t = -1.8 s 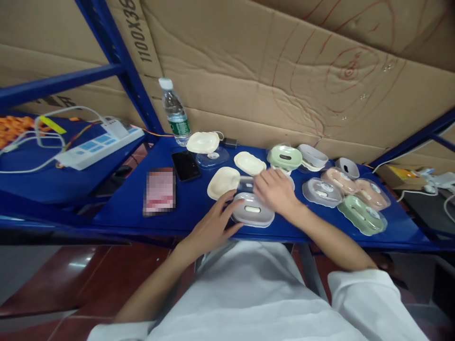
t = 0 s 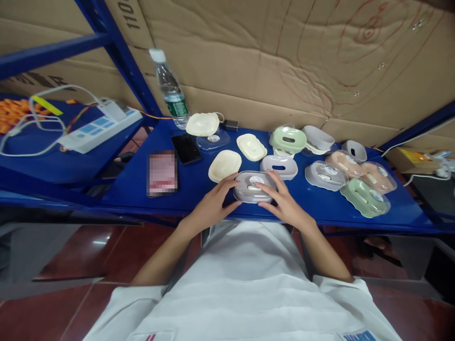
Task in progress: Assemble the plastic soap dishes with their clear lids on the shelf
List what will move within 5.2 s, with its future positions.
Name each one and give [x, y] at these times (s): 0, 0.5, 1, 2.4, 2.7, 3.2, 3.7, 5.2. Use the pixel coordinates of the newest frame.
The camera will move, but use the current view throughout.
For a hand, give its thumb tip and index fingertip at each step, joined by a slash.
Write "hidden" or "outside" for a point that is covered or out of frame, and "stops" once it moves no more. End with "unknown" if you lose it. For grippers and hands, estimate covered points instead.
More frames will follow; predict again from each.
lavender soap dish: [255, 189] [361, 183] hidden [406, 206] stops
clear lid with sticker: [255, 185] [362, 178] hidden [408, 203] stops
cream drip tray: [225, 166] [225, 166] [225, 166] [250, 196] [249, 195] [251, 202] hidden hidden
lavender soap dish: [279, 168] [279, 168] [279, 168] [285, 178] [283, 176] [254, 188] [253, 190] [255, 194]
clear lid with sticker: [213, 140] [213, 140] [213, 140] [213, 140] [213, 140] [213, 140] [213, 140] [254, 189]
left hand: [240, 202]/[242, 182] [241, 205]/[246, 183] [242, 206]/[247, 194] [242, 210]/[246, 189] [240, 208]/[246, 187] [244, 210]/[249, 191] [229, 166]/[230, 160] [246, 207]/[256, 189]
right hand: [261, 204]/[254, 185] [355, 198]/[377, 180] unknown

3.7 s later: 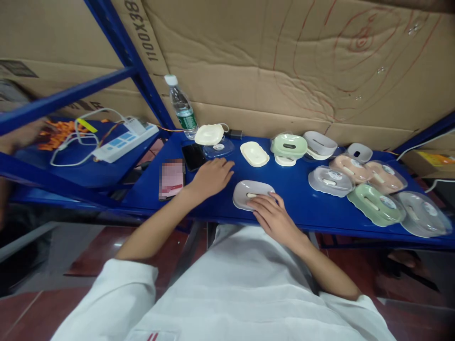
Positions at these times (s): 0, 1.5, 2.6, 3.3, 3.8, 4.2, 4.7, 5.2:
lavender soap dish: [253, 195] [255, 198] [224, 157] stops
clear lid with sticker: [218, 148] [255, 194] [225, 154] stops
cream drip tray: [255, 153] [255, 153] [261, 153] [258, 169] [252, 182] [256, 189] hidden hidden
green soap dish: [289, 146] [289, 146] [289, 146] [289, 146] [289, 146] [288, 146] [252, 183] [252, 183]
left hand: [232, 173]/[234, 167] [247, 211]/[256, 194] [257, 168]/[260, 156] [251, 163]/[253, 160] [244, 198]/[246, 190] [245, 200]/[247, 186] [245, 201]/[248, 193] [243, 198]/[245, 191]
right hand: [257, 213]/[245, 204] [268, 212]/[261, 193] [268, 208]/[263, 196] [269, 207]/[262, 198] [274, 199]/[266, 191] [294, 154]/[293, 149] [263, 201]/[254, 194] [258, 157]/[256, 150]

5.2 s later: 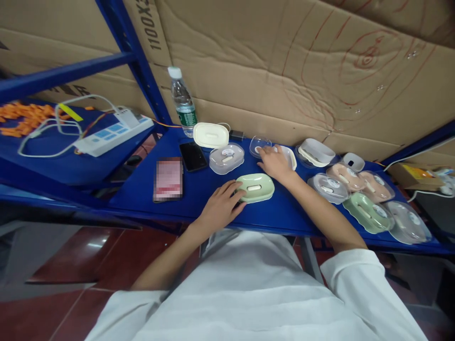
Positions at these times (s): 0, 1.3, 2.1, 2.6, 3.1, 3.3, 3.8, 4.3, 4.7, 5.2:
lavender soap dish: [227, 159] [227, 159] [227, 159] [227, 159] [227, 159] [227, 159] [227, 159] [238, 157] [241, 149] [242, 150]
clear lid with sticker: [227, 155] [227, 155] [227, 155] [227, 155] [227, 155] [227, 155] [227, 155] [238, 153] [242, 145] [242, 146]
green soap dish: [255, 188] [254, 194] [253, 195] [251, 194] [252, 196] [252, 194] [261, 161] [268, 153] stops
clear lid with sticker: [260, 147] [255, 188] [255, 193] [254, 192] [256, 193] [258, 192] [270, 158] [280, 153] stops
lavender soap dish: [286, 156] [286, 156] [286, 156] [286, 156] [286, 156] [286, 156] [286, 156] [290, 161] [293, 159] [286, 179]
left hand: [244, 202]/[246, 195] [247, 210]/[250, 185] [244, 211]/[245, 186] [245, 212]/[245, 188] [241, 207]/[245, 189] [243, 207]/[244, 190] [254, 177]/[257, 156] [250, 186]/[250, 165] [261, 175]/[261, 158] [261, 172]/[266, 163]
right hand: [260, 161]/[258, 153] [262, 206]/[264, 180] [261, 206]/[255, 188] [262, 206]/[255, 188] [261, 207]/[258, 184] [262, 204]/[266, 177] [263, 202]/[266, 178] [281, 184]/[277, 170] [282, 175]/[281, 161] [283, 196]/[283, 187]

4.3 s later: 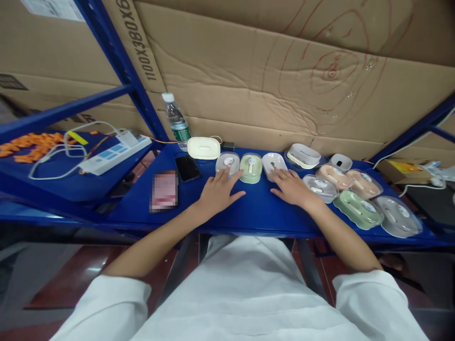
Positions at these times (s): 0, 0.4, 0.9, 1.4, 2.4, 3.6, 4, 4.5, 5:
lavender soap dish: [274, 165] [278, 163] [270, 181] [279, 182] [257, 177] [241, 186] stops
cream drip tray: [278, 164] [278, 164] [278, 164] [278, 164] [247, 188] hidden hidden hidden hidden
cream drip tray: [204, 148] [204, 148] [204, 148] [204, 148] [204, 148] [203, 148] [203, 148] [250, 168] [245, 181]
left hand: [242, 192]/[241, 172] [253, 181]/[252, 165] [251, 178]/[255, 169] [246, 200]/[258, 190] [241, 201]/[250, 166] [215, 165]/[217, 146] [217, 160]/[219, 150] [233, 164]/[239, 146] [239, 190]/[244, 177]
right hand: [272, 189]/[268, 175] [273, 180]/[271, 167] [273, 199]/[273, 191] [285, 181]/[287, 182] [268, 186]/[265, 177] [256, 197]/[251, 193] [257, 196]/[253, 192] [259, 192]/[266, 163] [260, 195]/[252, 176]

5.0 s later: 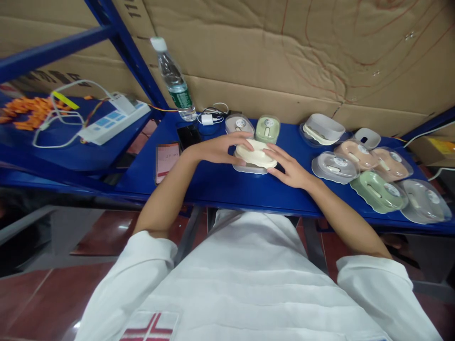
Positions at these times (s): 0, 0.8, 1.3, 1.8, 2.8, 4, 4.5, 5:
lavender soap dish: [249, 168] [250, 165] [249, 168] [254, 166] [266, 165] [260, 160] [249, 160] [227, 143]
cream drip tray: [256, 153] [270, 148] [276, 151] stops
clear lid with sticker: hidden [311, 139] [307, 138] [300, 143] [278, 182] [260, 155] [249, 155] [226, 139]
left hand: [247, 165]/[253, 151] [244, 173]/[252, 155] [244, 175]/[250, 163] [248, 175]/[256, 154] [259, 184]/[274, 154] [255, 169]/[265, 146] [242, 172]/[248, 151] [215, 142]/[227, 130]
right hand: [269, 172]/[262, 150] [279, 162]/[277, 155] [310, 142]/[309, 145] [329, 120]/[318, 130] [286, 143]/[284, 143] [266, 166]/[263, 149] [266, 166]/[261, 149] [265, 165]/[262, 155]

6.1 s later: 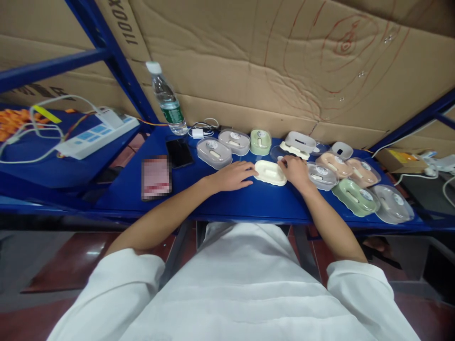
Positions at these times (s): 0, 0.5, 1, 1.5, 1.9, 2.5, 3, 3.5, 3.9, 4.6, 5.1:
cream drip tray: [270, 172] [261, 177] [257, 183] [257, 181] [255, 183] [248, 174] [247, 175] [244, 181] hidden hidden hidden
lavender soap dish: [301, 141] [301, 141] [301, 141] [301, 141] [301, 142] [280, 146] [276, 154] [244, 172] [245, 170] [250, 154] [249, 156]
clear lid with sticker: [280, 154] [279, 158] [272, 164] [270, 163] [276, 163] stops
left hand: [251, 181]/[257, 176] [249, 184]/[249, 180] [247, 191]/[256, 166] [247, 190]/[249, 178] [245, 193]/[244, 180] [245, 185]/[245, 153] [246, 186]/[249, 151] [244, 187]/[252, 160] [245, 189]/[252, 164] [243, 189]/[252, 171] [241, 193]/[249, 173]
right hand: [278, 160]/[280, 163] [292, 144]/[283, 151] [278, 153]/[275, 156] [273, 165]/[270, 158] [291, 156]/[291, 150] [274, 156]/[268, 153] [275, 154]/[269, 145] [252, 178]/[244, 174] [247, 186]/[246, 177] [255, 185]/[243, 177] [260, 178]/[251, 174]

